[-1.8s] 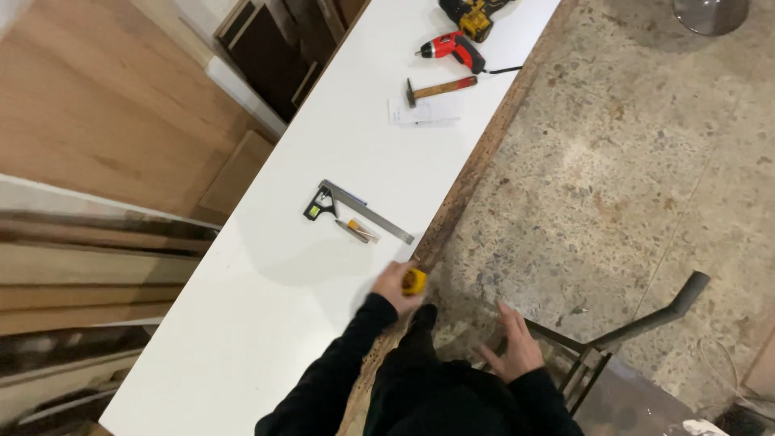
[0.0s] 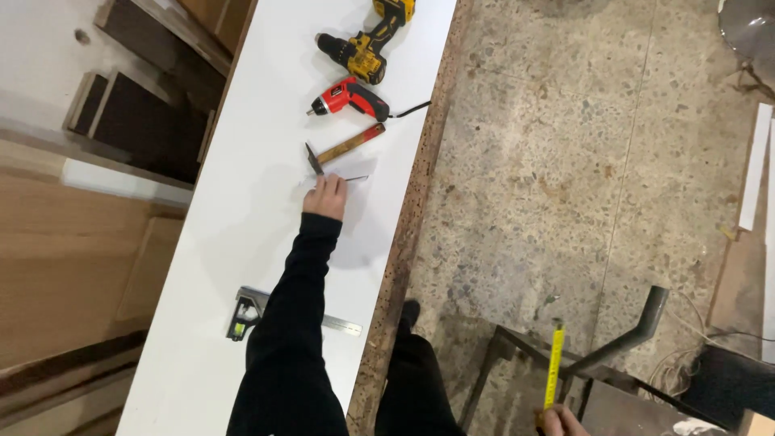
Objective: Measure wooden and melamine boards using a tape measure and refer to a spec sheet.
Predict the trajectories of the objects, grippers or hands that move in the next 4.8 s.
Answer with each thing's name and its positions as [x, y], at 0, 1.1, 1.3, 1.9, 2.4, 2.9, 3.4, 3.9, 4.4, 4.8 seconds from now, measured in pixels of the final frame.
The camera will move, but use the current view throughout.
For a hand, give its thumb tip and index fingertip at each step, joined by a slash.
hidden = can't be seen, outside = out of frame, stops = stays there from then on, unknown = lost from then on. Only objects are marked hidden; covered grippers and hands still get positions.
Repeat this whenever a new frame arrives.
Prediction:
yellow tape measure: [545, 420] outside outside outside outside outside outside outside outside outside
printed paper spec sheet: [346, 179] outside outside outside outside outside stops
left hand: [338, 189]/[339, 185] outside outside outside outside outside outside outside outside outside
right hand: [547, 405]/[544, 406] outside outside outside outside outside outside outside outside outside

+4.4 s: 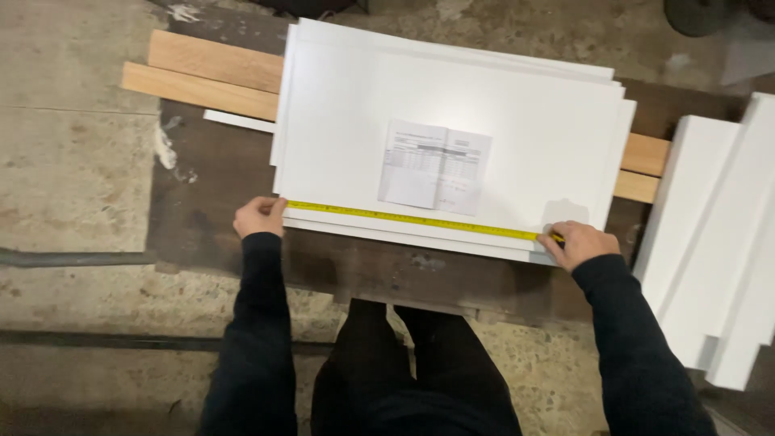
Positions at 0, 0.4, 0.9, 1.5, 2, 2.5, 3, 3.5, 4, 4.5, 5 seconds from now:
yellow tape measure: [557, 239] [648, 250] [645, 241] [645, 239] [643, 241] [641, 240] [638, 256] stops
left hand: [279, 198]/[270, 201] [269, 190]/[264, 194] [259, 197]/[254, 198] [265, 196]/[257, 191] [263, 194]/[254, 192] [260, 194]/[253, 192] [271, 195]/[261, 195] [275, 195]/[265, 197] stops
right hand: [542, 235]/[555, 233] [619, 246]/[640, 244] [621, 237]/[639, 238] [620, 234]/[640, 238] [619, 236]/[640, 239] [618, 235]/[639, 236] [614, 251]/[632, 255] [621, 251]/[640, 262] stops

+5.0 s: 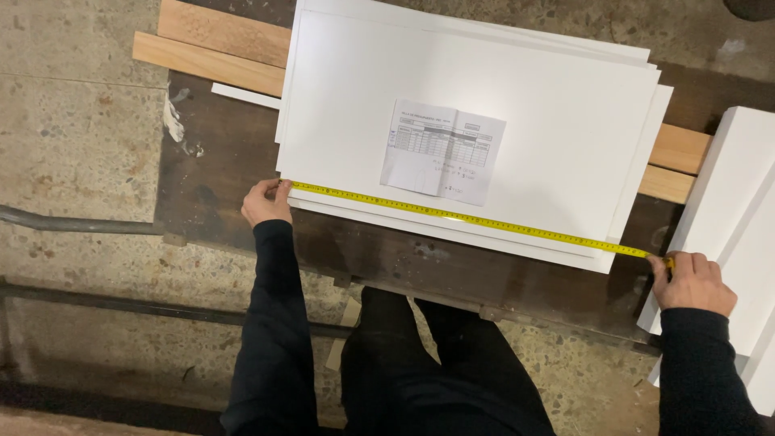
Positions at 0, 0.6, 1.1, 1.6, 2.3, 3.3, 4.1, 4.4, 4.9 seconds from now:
yellow tape measure: [671, 263] [673, 262] [604, 322] [555, 303] [566, 286] [572, 305] [576, 304] stops
left hand: [286, 182]/[278, 183] [288, 182]/[279, 183] [319, 157]/[317, 150] [605, 150]/[616, 112] [601, 158]/[612, 122] [583, 153]/[616, 131] [590, 159]/[622, 133] stops
right hand: [653, 259]/[677, 275] [657, 261]/[678, 275] [584, 321]/[592, 314] [551, 278]/[542, 284] [561, 261]/[549, 267] [567, 278]/[551, 286] stops

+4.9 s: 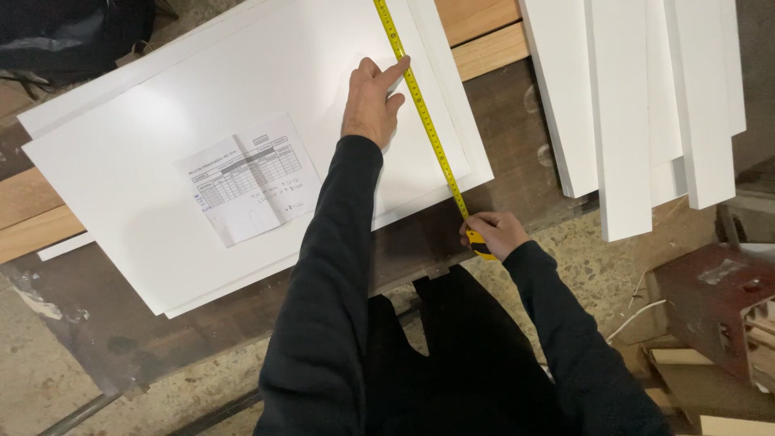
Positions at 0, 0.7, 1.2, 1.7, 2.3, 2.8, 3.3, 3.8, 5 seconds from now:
yellow tape measure: [480, 243] [448, 195] [396, 116] [395, 106] [357, 35] [354, 32] stops
left hand: [399, 101]/[407, 59] [303, 227]/[281, 206] [286, 190]/[259, 164] [283, 186]/[255, 159] [280, 186]/[247, 158] [280, 185]/[245, 158] [279, 186]/[244, 159] [269, 185]/[242, 158] [274, 188]/[247, 161]
right hand: [468, 218]/[462, 233] [441, 167]/[435, 177] [392, 108]/[388, 102] [390, 99]/[388, 96] [357, 37]/[353, 32] [356, 34]/[350, 28] stops

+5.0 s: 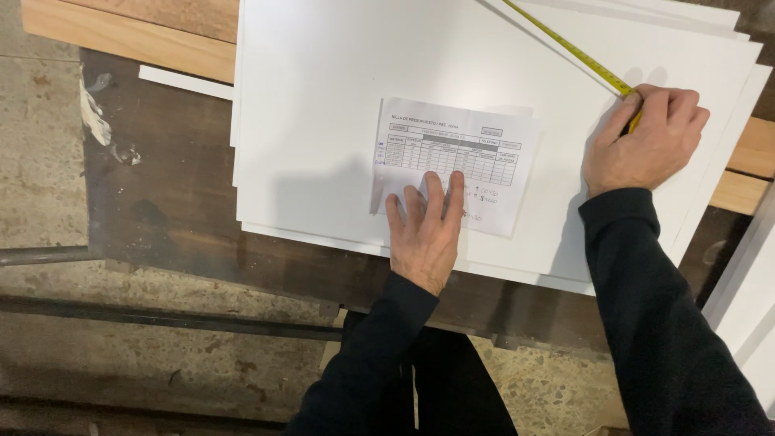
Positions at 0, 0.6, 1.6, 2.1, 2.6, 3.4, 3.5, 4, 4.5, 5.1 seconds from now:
yellow tape measure: [636, 114] [635, 114] [633, 112] [634, 113] [634, 113] [629, 264] [613, 331] [549, 371] [578, 364] [571, 366]
left hand: [453, 212]/[453, 175] [441, 213]/[456, 182] [437, 215]/[454, 180] [435, 213]/[454, 180] [436, 213]/[456, 176] [441, 211]/[455, 174] [438, 214]/[455, 174] [442, 218]/[453, 181] [454, 224]/[462, 184] [445, 220]/[459, 183]
right hand: [636, 114]/[634, 106] [635, 111]/[631, 107] [633, 112]/[630, 104] [634, 113]/[630, 104] [635, 108]/[629, 104] [626, 245]/[619, 244] [610, 308]/[601, 304] [555, 341]/[538, 343] [581, 328]/[561, 337] [576, 331]/[556, 338]

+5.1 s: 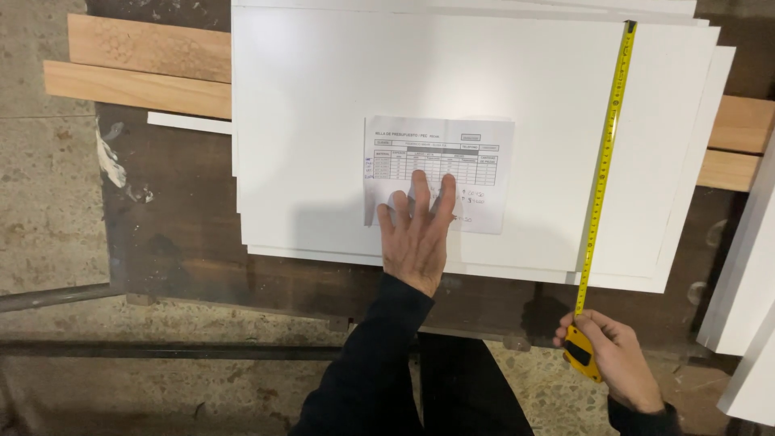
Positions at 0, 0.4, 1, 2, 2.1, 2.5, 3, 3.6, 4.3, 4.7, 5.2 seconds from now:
yellow tape measure: [581, 352] [582, 353] [573, 349] [575, 340] [575, 339] [575, 338] [575, 339] [575, 340] [579, 344] stops
left hand: [437, 218]/[445, 180] [441, 216]/[447, 179] [438, 222]/[444, 181] [436, 213]/[441, 174] [436, 213]/[441, 173] [434, 212]/[440, 172] [436, 210]/[443, 172] [435, 210]/[446, 173] [437, 214]/[440, 175] [437, 217]/[435, 188] [436, 217]/[433, 191]

